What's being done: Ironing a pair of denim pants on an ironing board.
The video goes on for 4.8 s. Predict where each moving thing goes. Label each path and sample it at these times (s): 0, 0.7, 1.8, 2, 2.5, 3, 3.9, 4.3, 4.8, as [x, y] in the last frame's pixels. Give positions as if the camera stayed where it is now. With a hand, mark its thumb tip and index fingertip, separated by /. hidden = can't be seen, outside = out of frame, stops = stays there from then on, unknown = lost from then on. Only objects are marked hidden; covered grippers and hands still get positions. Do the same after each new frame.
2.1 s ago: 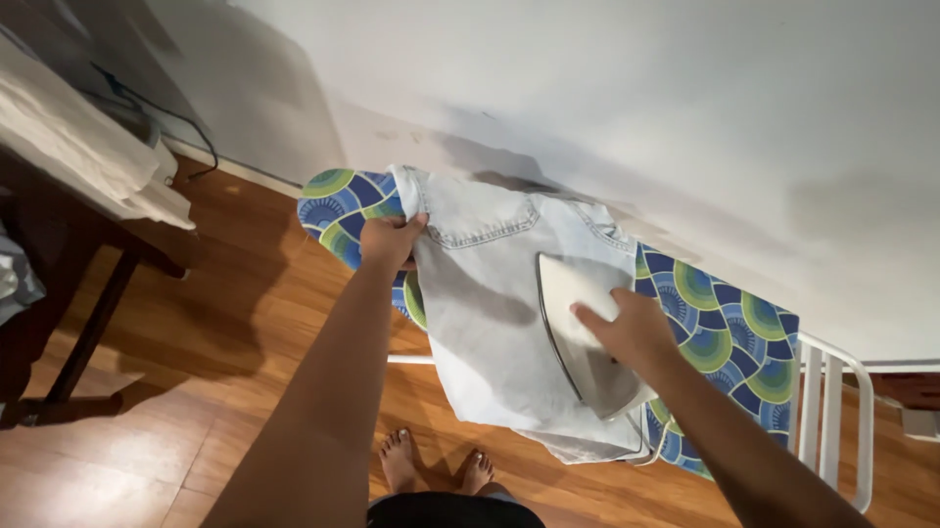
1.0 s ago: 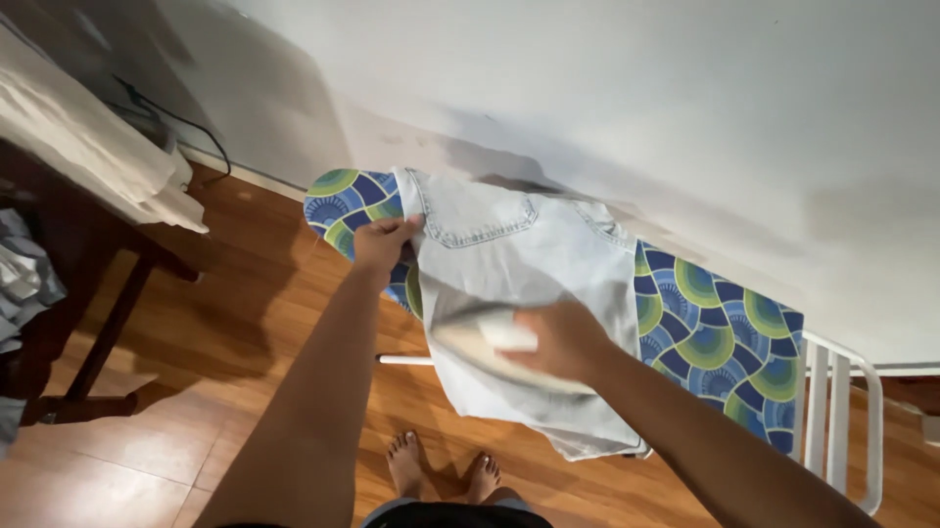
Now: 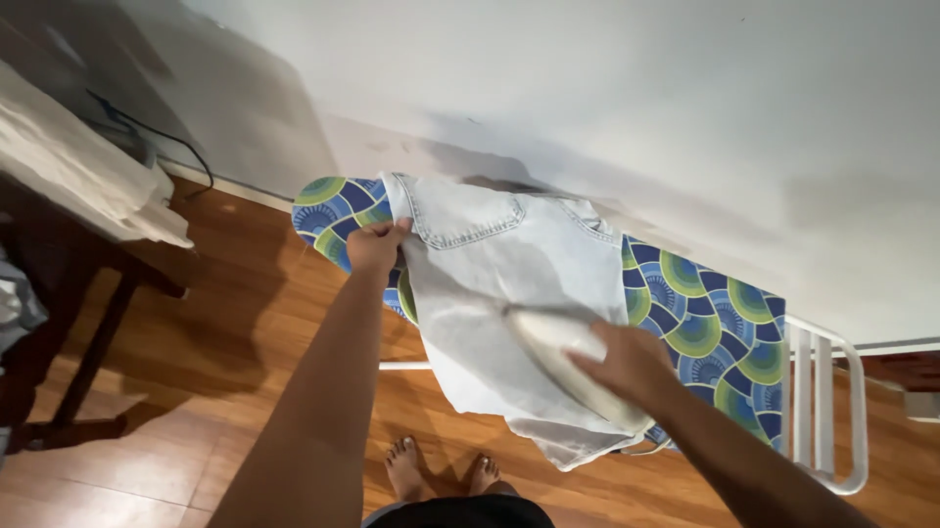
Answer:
light blue denim pants: [511, 290] [509, 301] [500, 333] [512, 266] [514, 293] [510, 306] [506, 307] [511, 300] [512, 296]
white clothes iron: [585, 364] [589, 280] [512, 274] [493, 307] [554, 356] [635, 349] [672, 366] [870, 432] [843, 396]
left hand: [407, 222]/[401, 228] [408, 222]/[403, 230] [401, 222]/[402, 228] [400, 223]/[402, 227] [402, 218]/[402, 226] [408, 219]/[405, 224] [409, 221]/[401, 229] [420, 222]/[393, 251] [439, 257]/[409, 270]
right hand: [568, 369]/[585, 349] [574, 259]/[604, 258] [493, 277]/[510, 258] [487, 320]/[501, 300] [538, 354]/[551, 338] [627, 314]/[658, 330] [665, 323]/[694, 344] [844, 389]/[863, 429] [828, 351]/[873, 374]

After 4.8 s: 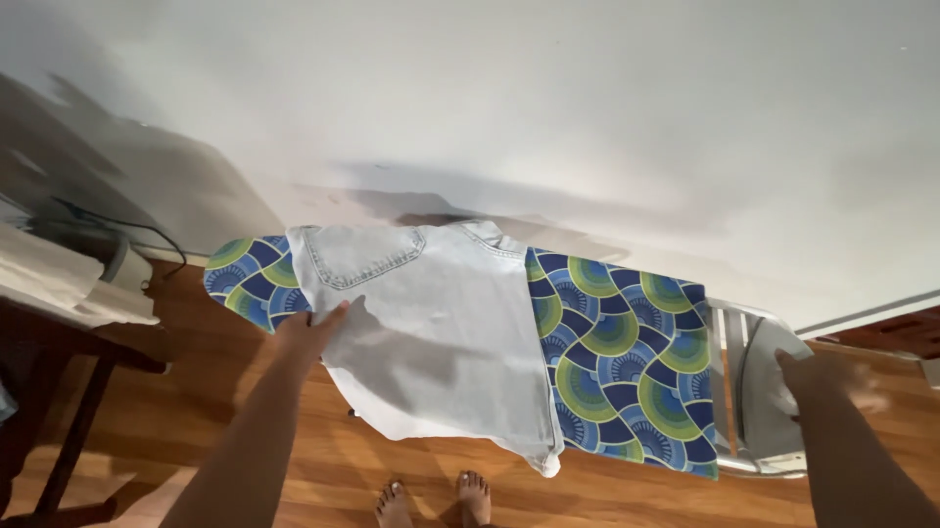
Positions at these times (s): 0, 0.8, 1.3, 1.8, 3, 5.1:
light blue denim pants: [433, 334] [440, 326] [413, 317] [448, 318] [546, 286] [307, 74]
white clothes iron: [774, 393] [753, 374] stops
left hand: [347, 307]/[326, 323] [345, 281]/[336, 260] [370, 348]/[350, 330] [392, 307]/[388, 308] [455, 131]/[448, 120] [222, 93]/[195, 56]
right hand: [768, 344]/[821, 362] [505, 238]/[502, 240] [504, 245]/[501, 251] [528, 419]/[536, 415] [677, 302]/[670, 309] outside

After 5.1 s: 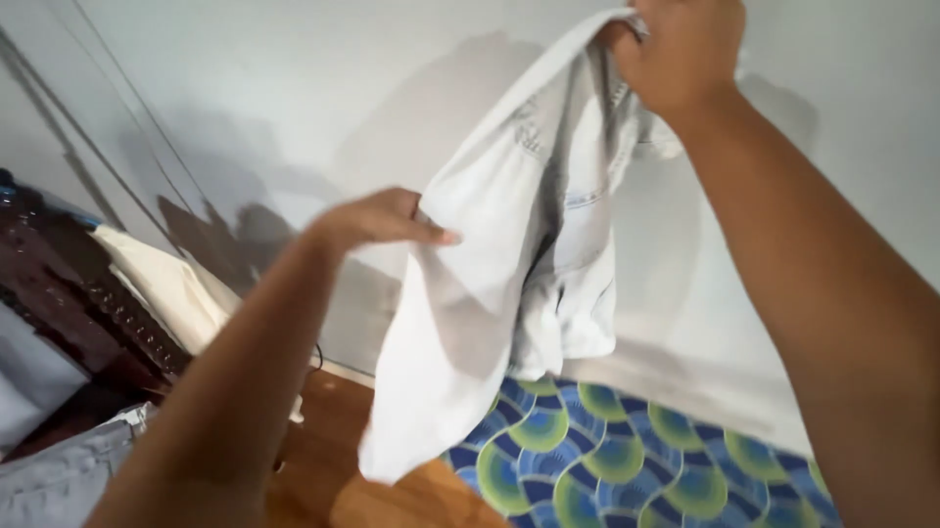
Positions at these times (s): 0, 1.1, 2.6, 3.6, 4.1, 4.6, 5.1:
light blue denim pants: [514, 242] [418, 204] [600, 458] [648, 491] [679, 496] [637, 512] [651, 514]
left hand: [443, 251]/[421, 221] [325, 63]/[313, 45] [535, 338]/[509, 310] [460, 381]/[460, 389] [476, 356]/[437, 327] [591, 386]/[595, 354] [703, 439]/[665, 414]
right hand: [620, 25]/[625, 2] [608, 142]/[603, 128] [739, 397]/[782, 390] [857, 515]/outside outside [763, 505]/[798, 483] outside

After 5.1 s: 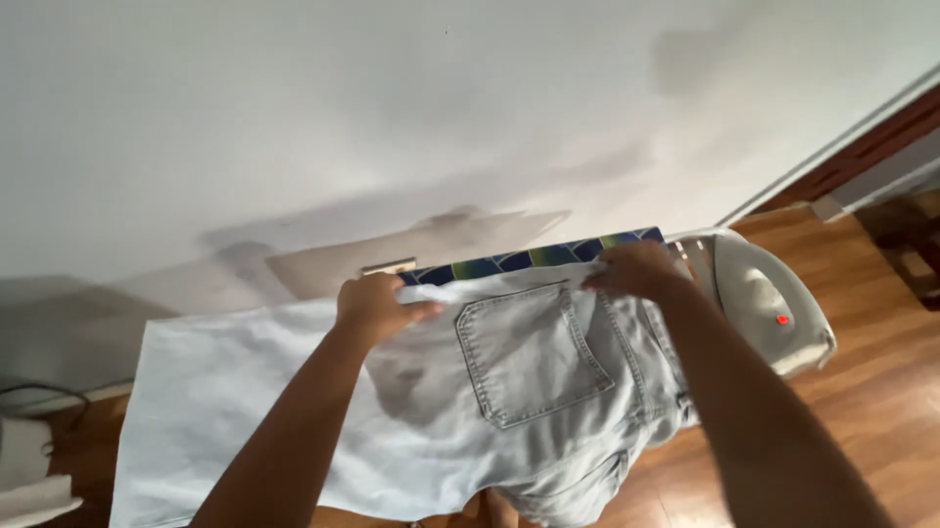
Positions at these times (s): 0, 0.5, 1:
light blue denim pants: [433, 396] [453, 384] [484, 399]
left hand: [441, 313]/[410, 302] [424, 282]/[412, 272] [504, 323]/[491, 283]
right hand: [582, 293]/[609, 284] [563, 282]/[567, 266] [585, 295]/[595, 256]

